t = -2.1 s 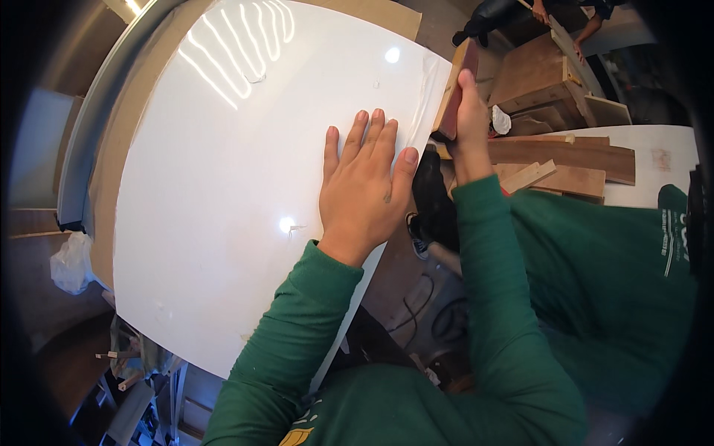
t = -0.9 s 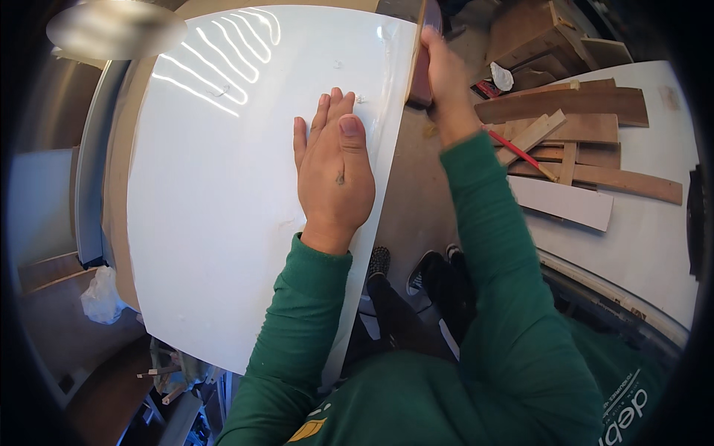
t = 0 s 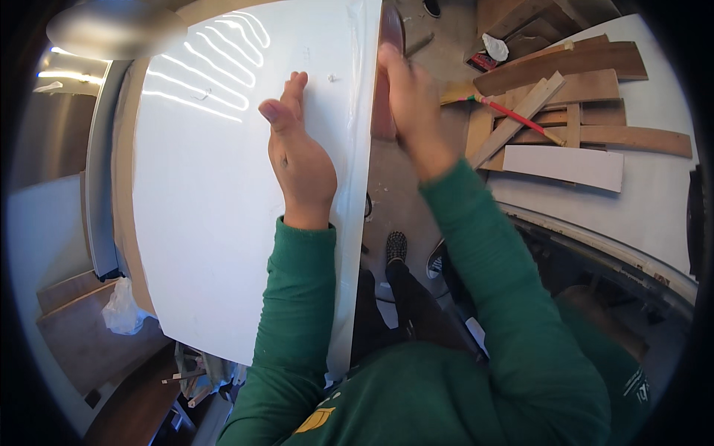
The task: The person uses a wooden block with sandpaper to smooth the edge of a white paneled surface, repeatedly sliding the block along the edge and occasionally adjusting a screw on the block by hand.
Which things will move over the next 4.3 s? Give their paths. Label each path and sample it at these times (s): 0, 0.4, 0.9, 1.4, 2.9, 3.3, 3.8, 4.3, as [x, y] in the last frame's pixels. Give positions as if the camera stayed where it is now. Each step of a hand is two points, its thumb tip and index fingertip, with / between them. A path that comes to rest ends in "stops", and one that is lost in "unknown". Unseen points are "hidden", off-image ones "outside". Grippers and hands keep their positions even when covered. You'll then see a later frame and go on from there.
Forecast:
wooden hand plane block: [387, 72] [370, 260] [450, 246] [463, 250] [512, 203] [518, 219] [599, 271] [604, 270]
left hand: [255, 107]/[297, 77] [232, 117]/[284, 78] [376, 94]/[354, 51] [365, 50]/[363, 45] [495, 261]/[477, 199] [499, 288]/[461, 218] [555, 368]/[492, 274] [516, 330]/[542, 375]
right hand: [382, 55]/[379, 71] [366, 259]/[370, 241] [446, 254]/[444, 247] [463, 253]/[456, 248] [537, 221]/[499, 205] [514, 267]/[509, 241] [626, 327]/[619, 321] [555, 278]/[551, 242]

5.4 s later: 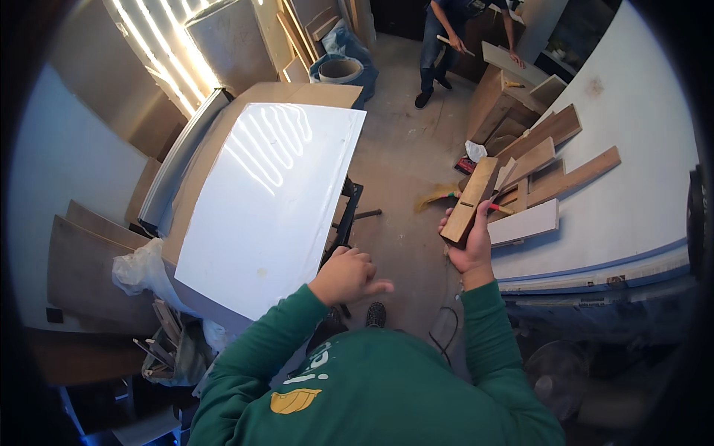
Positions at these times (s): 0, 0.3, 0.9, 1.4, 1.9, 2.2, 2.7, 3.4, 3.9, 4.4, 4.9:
wooden hand plane block: [470, 202] [425, 203] [387, 114] [381, 124] [387, 115] [373, 140] [385, 111] [377, 126] [383, 115] [383, 115] [377, 132]
left hand: [375, 276]/[368, 274] [332, 170]/[330, 160] [311, 141]/[318, 146] [314, 144]/[319, 149] [317, 142]/[323, 148] [314, 145]/[318, 151] [315, 143]/[320, 149] [320, 148]/[321, 152] [339, 161]/[331, 148] [340, 159]/[332, 147] unknown
right hand: [488, 200]/[460, 201] [431, 193]/[419, 202] [384, 102]/[382, 110] [378, 108]/[381, 117] [382, 105]/[384, 114] [372, 127]/[369, 132] [381, 96]/[381, 104] [374, 111]/[372, 119] [378, 101]/[379, 108] [378, 99]/[377, 105] [374, 116]/[370, 125]

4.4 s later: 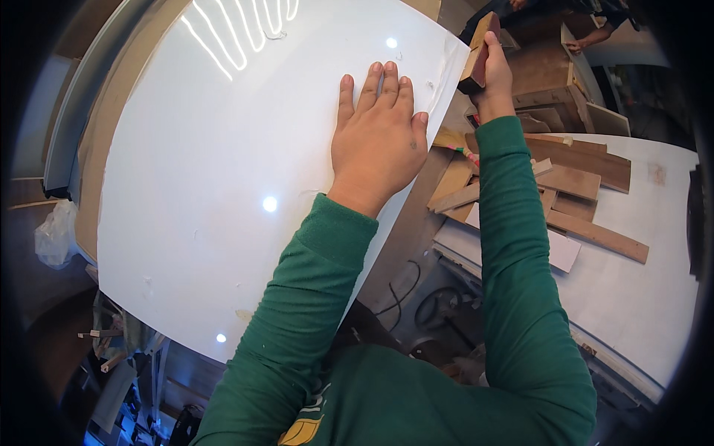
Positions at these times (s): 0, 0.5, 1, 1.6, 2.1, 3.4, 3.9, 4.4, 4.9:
wooden hand plane block: [477, 54] [470, 79] [423, 185] [478, 49] [476, 51] [421, 226] [477, 48] [474, 53] [442, 137]
right hand: [488, 32]/[471, 33] [481, 57]/[458, 61] [432, 170]/[411, 171] [489, 30]/[473, 31] [487, 32]/[470, 33] [440, 218]/[415, 207] [492, 24]/[478, 31] [488, 26]/[473, 36] [466, 109]/[433, 114]

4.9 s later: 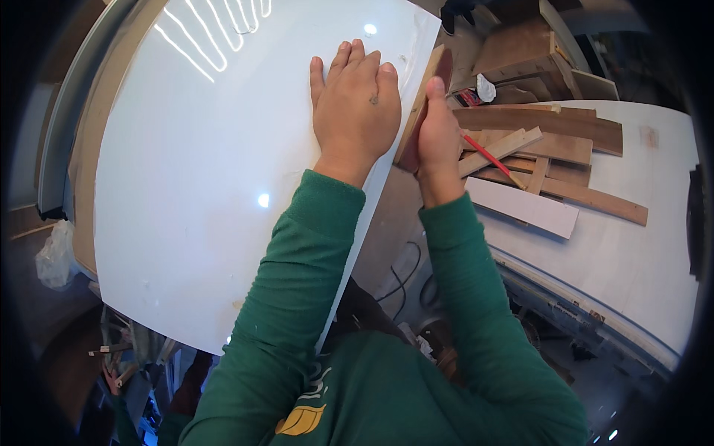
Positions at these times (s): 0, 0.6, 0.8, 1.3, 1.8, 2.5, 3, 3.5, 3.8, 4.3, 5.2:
wooden hand plane block: [422, 109] [442, 66] [447, 23] [448, 29] [432, 84] [442, 69] [447, 23] [446, 44] [429, 86] [383, 271] [443, 98]
left hand: [386, 69]/[375, 55] [380, 65]/[376, 52] [379, 66]/[374, 54] [383, 67]/[376, 54] [386, 64]/[379, 52] [380, 62]/[380, 55] [382, 63]/[376, 53] [386, 60]/[380, 50] [376, 55]/[374, 46] [367, 51]/[371, 45] [349, 55]/[354, 47]
right hand: [441, 78]/[411, 88] [468, 45]/[438, 48] outside/[447, 11] [459, 2]/[448, 11] [452, 54]/[422, 68] [468, 46]/[436, 49] outside/[450, 8] [458, 16]/[439, 24] [449, 56]/[416, 71] [391, 263]/[377, 263] [472, 86]/[427, 81]

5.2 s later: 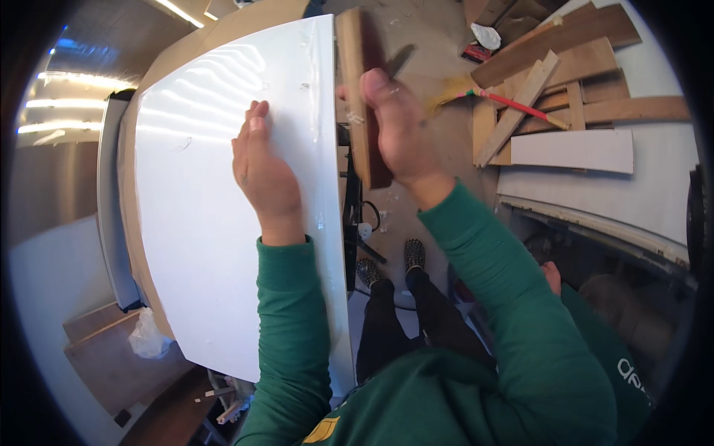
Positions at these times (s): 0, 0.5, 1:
wooden hand plane block: [364, 98] [358, 12] [363, 10]
left hand: [252, 123]/[266, 103] [262, 116]/[275, 98] [270, 111]/[279, 94]
right hand: [376, 69]/[346, 88] outside outside

